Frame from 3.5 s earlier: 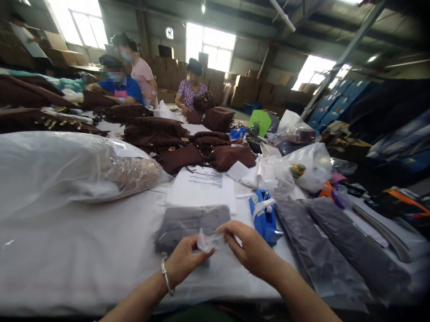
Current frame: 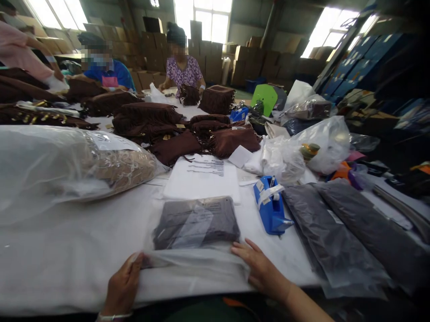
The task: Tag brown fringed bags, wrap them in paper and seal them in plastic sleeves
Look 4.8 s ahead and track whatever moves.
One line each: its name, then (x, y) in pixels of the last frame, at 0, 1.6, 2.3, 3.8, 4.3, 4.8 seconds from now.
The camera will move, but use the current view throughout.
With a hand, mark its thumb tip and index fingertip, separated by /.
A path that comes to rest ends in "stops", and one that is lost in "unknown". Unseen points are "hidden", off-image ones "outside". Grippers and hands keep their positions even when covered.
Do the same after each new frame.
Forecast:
gray-looking bag in clear plastic sleeve: (197, 229) (193, 232) (190, 241) (186, 242) (182, 246) (187, 251)
left hand: (139, 258)/(142, 253) (198, 238)/(190, 235) (195, 235)/(189, 238) (185, 249)/(190, 236) (178, 263)/(191, 257) (151, 263)/(165, 258)
right hand: (244, 273)/(233, 253) (303, 218)/(294, 213) (214, 252)/(207, 216) (204, 243)/(199, 227) (196, 256)/(190, 234) (178, 267)/(174, 241)

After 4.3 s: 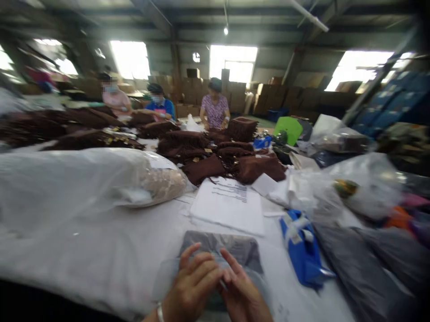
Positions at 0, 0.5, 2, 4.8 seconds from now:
gray-looking bag in clear plastic sleeve: (220, 264) (231, 264) (225, 267) (407, 285)
left hand: (218, 280)/(230, 276) (200, 271)/(208, 270) (191, 275)/(192, 258) unknown
right hand: (236, 276)/(228, 254) (219, 283)/(213, 257) (217, 264)/(219, 269) (335, 195)/(326, 190)

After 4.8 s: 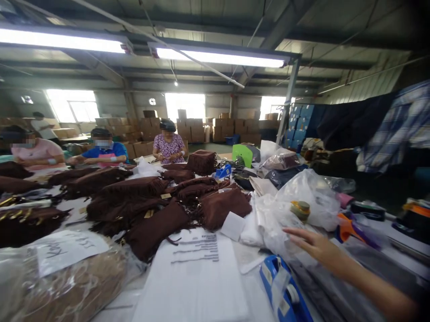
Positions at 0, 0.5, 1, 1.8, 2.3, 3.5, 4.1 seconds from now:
brown fringed bag: (224, 206) (222, 204) (194, 222) outside outside outside outside
right hand: (295, 238)/(286, 230) (233, 194)/(235, 193) (197, 243)/(193, 231) outside outside/(178, 305) outside outside

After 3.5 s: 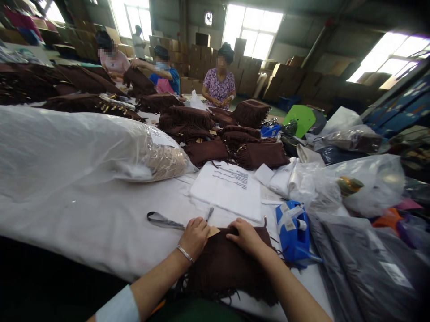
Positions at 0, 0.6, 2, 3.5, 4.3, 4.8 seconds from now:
brown fringed bag: (228, 261) (225, 225) (226, 247) (225, 238) (215, 245) (219, 255)
left hand: (212, 235)/(214, 230) (179, 213)/(182, 208) (200, 283)/(200, 284) (204, 253)/(210, 255) (167, 218)/(188, 220) (197, 286)/(211, 259)
right hand: (227, 236)/(228, 228) (240, 223)/(238, 223) (220, 268)/(210, 248) (213, 250)/(207, 244) (199, 266)/(193, 250) (208, 307)/(204, 281)

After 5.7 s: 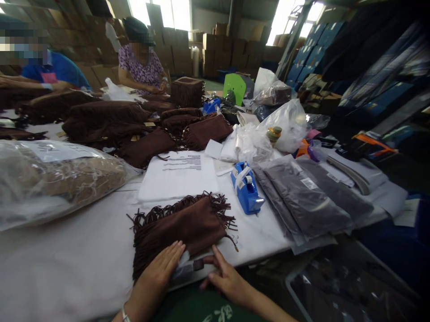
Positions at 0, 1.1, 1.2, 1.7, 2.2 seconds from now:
brown fringed bag: (180, 233) (176, 243) (176, 243) (170, 227) (169, 238)
left hand: (163, 270)/(185, 250) (124, 253)/(131, 249) (118, 237)/(127, 242) (149, 197)/(160, 209) (166, 264)/(178, 242)
right hand: (210, 273)/(209, 247) (232, 209)/(221, 217) (225, 201)/(214, 216) (195, 186)/(187, 203) (199, 231)/(179, 217)

